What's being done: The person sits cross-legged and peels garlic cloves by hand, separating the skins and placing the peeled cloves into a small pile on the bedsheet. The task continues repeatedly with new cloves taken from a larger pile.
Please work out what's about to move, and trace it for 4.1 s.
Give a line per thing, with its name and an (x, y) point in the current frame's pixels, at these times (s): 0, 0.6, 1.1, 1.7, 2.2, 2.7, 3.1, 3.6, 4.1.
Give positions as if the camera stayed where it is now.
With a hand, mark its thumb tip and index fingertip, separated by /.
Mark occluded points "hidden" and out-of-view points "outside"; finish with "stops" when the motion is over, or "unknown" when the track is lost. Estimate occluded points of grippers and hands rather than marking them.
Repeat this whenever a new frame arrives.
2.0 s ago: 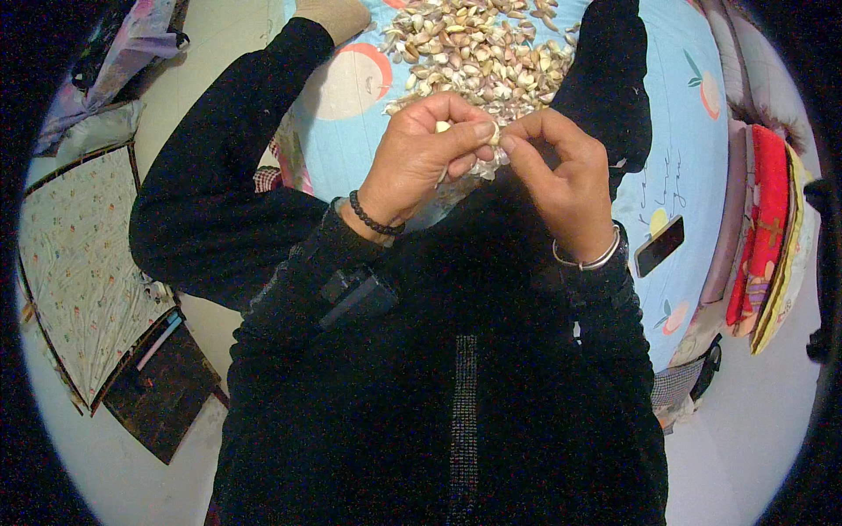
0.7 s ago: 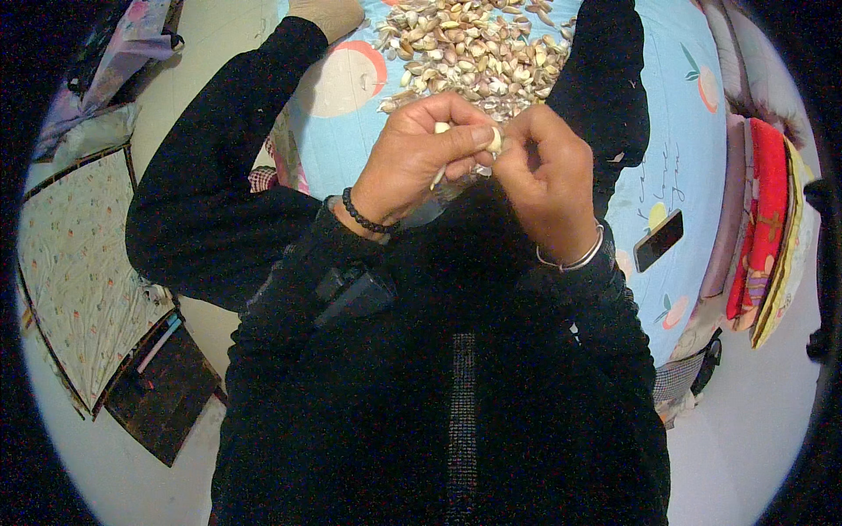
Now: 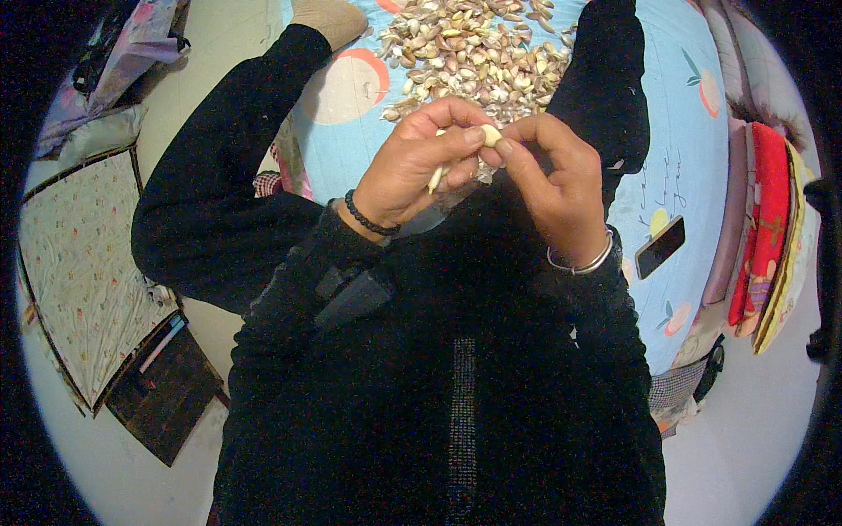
handful of peeled garlic cloves: (438, 158) (420, 139) (391, 102) (399, 120) (417, 109) (431, 121) (422, 114) (410, 105) (429, 115)
small garlic clove: (491, 135) (445, 110) (395, 83) hidden hidden hidden hidden hidden hidden
slender garlic clove: hidden hidden hidden hidden (455, 98) (464, 113) (469, 120) (451, 97) (470, 111)
left hand: (475, 128)/(489, 124) (431, 107)/(445, 99) (371, 70)/(403, 66) (402, 91)/(413, 88) (450, 101)/(457, 86) (461, 120)/(461, 104) (461, 129)/(462, 115) (447, 101)/(458, 93) (464, 115)/(477, 103)
right hand: (510, 145)/(510, 142) (519, 144)/(516, 143) (515, 123)/(514, 119) (459, 77)/(472, 71) (459, 106)/(462, 100) (472, 114)/(476, 116) (474, 121)/(482, 126) (529, 109)/(532, 117) (478, 118)/(483, 107)

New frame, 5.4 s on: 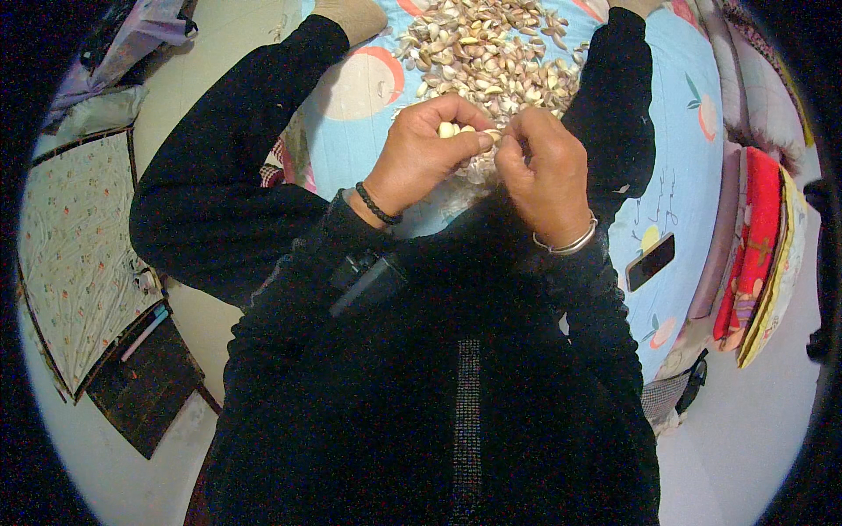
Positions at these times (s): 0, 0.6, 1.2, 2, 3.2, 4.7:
handful of peeled garlic cloves: (453, 130) (450, 162) (448, 159) (455, 161) (458, 165) (460, 178)
slender garlic clove: (492, 135) (494, 133) (484, 133) (489, 137) (498, 139) (504, 157)
left hand: (490, 136)/(489, 123) (484, 129)/(492, 124) (475, 123)/(480, 124) (483, 126)/(483, 129) (485, 129)/(489, 130) (494, 143)/(502, 146)
right hand: (511, 135)/(518, 136) (511, 139)/(519, 143) (498, 147)/(507, 144) (520, 139)/(527, 137) (516, 149)/(519, 142) (548, 125)/(560, 138)

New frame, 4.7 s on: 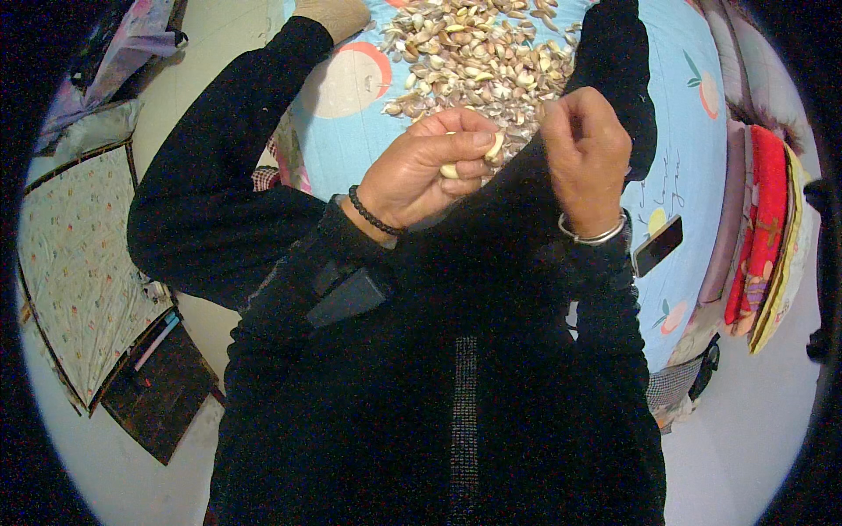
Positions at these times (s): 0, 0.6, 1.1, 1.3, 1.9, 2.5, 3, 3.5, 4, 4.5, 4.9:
handful of peeled garlic cloves: (450, 170) (457, 140) (446, 137) (439, 147) (444, 158) (442, 156) (442, 152) (414, 118) (415, 116) (418, 129) (423, 132)
slender garlic clove: (495, 145) (499, 150) (492, 133) (480, 123) (481, 126) (471, 118) (467, 128) hidden hidden hidden hidden
left hand: (482, 131)/(492, 133) (496, 153)/(497, 146) (487, 135)/(505, 115) (472, 117)/(490, 105) (468, 110)/(467, 123) (457, 103)/(464, 116) (456, 105)/(468, 118) (409, 89)/(428, 94) (409, 91)/(433, 89) (423, 96)/(439, 100) (438, 103)/(451, 102)
right hand: (539, 108)/(553, 121) (513, 138)/(520, 136) (537, 119)/(543, 125) (586, 112)/(591, 121) (498, 126)/(509, 128) (485, 130)/(485, 115) (484, 132)/(480, 123) (530, 60)/(534, 53) (511, 68)/(521, 63) (518, 82)/(524, 77) (506, 82)/(507, 77)

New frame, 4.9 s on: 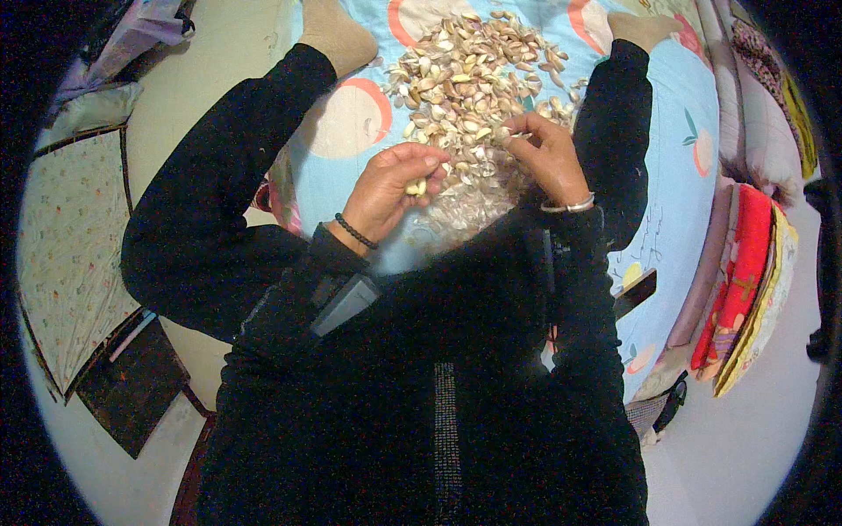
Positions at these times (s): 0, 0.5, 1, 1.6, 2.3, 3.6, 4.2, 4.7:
handful of peeled garlic cloves: (416, 187) (422, 172) (437, 195) (439, 205) (447, 216) (436, 181) (438, 181) (432, 175)
plump garlic clove: (503, 133) (463, 164) (463, 173) (467, 188) (478, 201) (470, 179) stops
left hand: (435, 160)/(447, 157) (456, 174)/(459, 163) (455, 171)/(461, 172) (462, 177)/(467, 185) (478, 200)/(490, 202) (465, 189)/(467, 172) (467, 183)/(471, 170) (462, 178)/(474, 164)
right hand: (503, 140)/(506, 132) (476, 171)/(474, 156) (477, 189)/(484, 182) (464, 200)/(483, 203) (536, 172)/(539, 178) (488, 184)/(491, 180) (497, 176)/(498, 180) (491, 185)/(495, 174)

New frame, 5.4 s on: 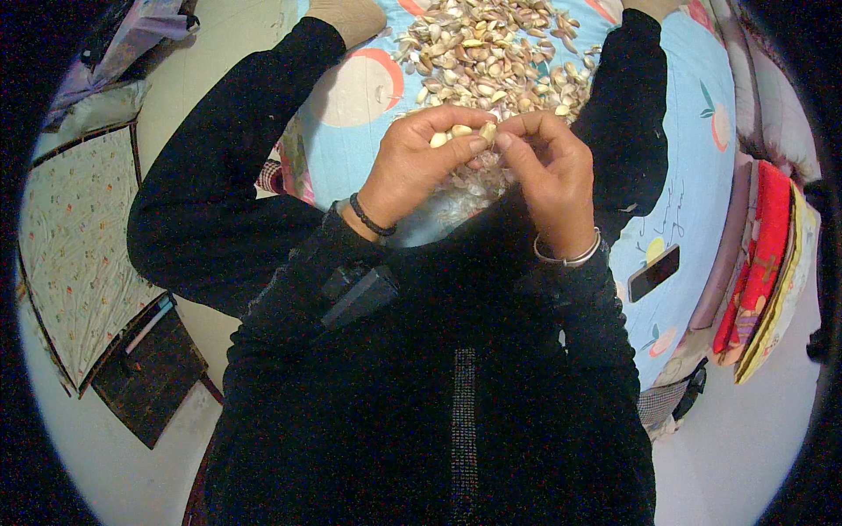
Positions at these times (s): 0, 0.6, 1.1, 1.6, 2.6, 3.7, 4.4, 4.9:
plump garlic clove: (488, 131) (490, 133) (479, 122) (487, 129) (490, 143) (496, 140) (474, 113) (478, 118)
left hand: (481, 142)/(490, 126) (480, 142)/(492, 124) (472, 126)/(487, 111) (480, 138)/(483, 125) (488, 153)/(491, 142) (489, 143)/(497, 134) (454, 110)/(485, 112) (463, 117)/(478, 116)
right hand: (503, 135)/(507, 134) (506, 134)/(509, 138) (516, 138)/(524, 143) (497, 143)/(505, 141) (511, 146)/(520, 147) (516, 143)/(515, 147) (525, 143)/(533, 142) (503, 150)/(512, 151)

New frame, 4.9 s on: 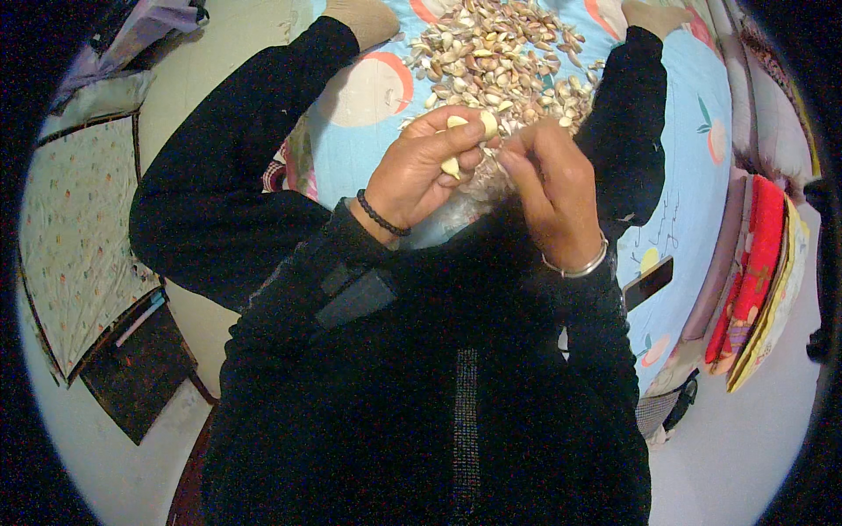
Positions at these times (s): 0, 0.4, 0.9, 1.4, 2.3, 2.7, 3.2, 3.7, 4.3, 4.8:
handful of peeled garlic cloves: (453, 153) (458, 145) (459, 162) (443, 148) (465, 177) (463, 177) (452, 191) (458, 166) (465, 175) (466, 174)
plump garlic clove: (488, 125) (500, 135) (497, 152) (493, 151) (508, 180) (505, 170) (492, 166) (493, 152) (507, 160) (508, 159)
left hand: (475, 123)/(488, 123) (484, 135)/(499, 131) (490, 141)/(506, 139) (484, 143)/(482, 140) (504, 174)/(523, 166) (496, 169)/(521, 155) (486, 160)/(497, 155) (478, 146)/(497, 138) (492, 158)/(519, 144) (496, 160)/(521, 141)
right hand: (511, 157)/(520, 158) (512, 149)/(517, 140) (518, 148)/(518, 141) (499, 177)/(516, 176) (524, 182)/(527, 190) (561, 175)/(564, 174) (499, 186)/(515, 183) (512, 202)/(538, 203) (565, 172)/(568, 191) (526, 182)/(534, 176)

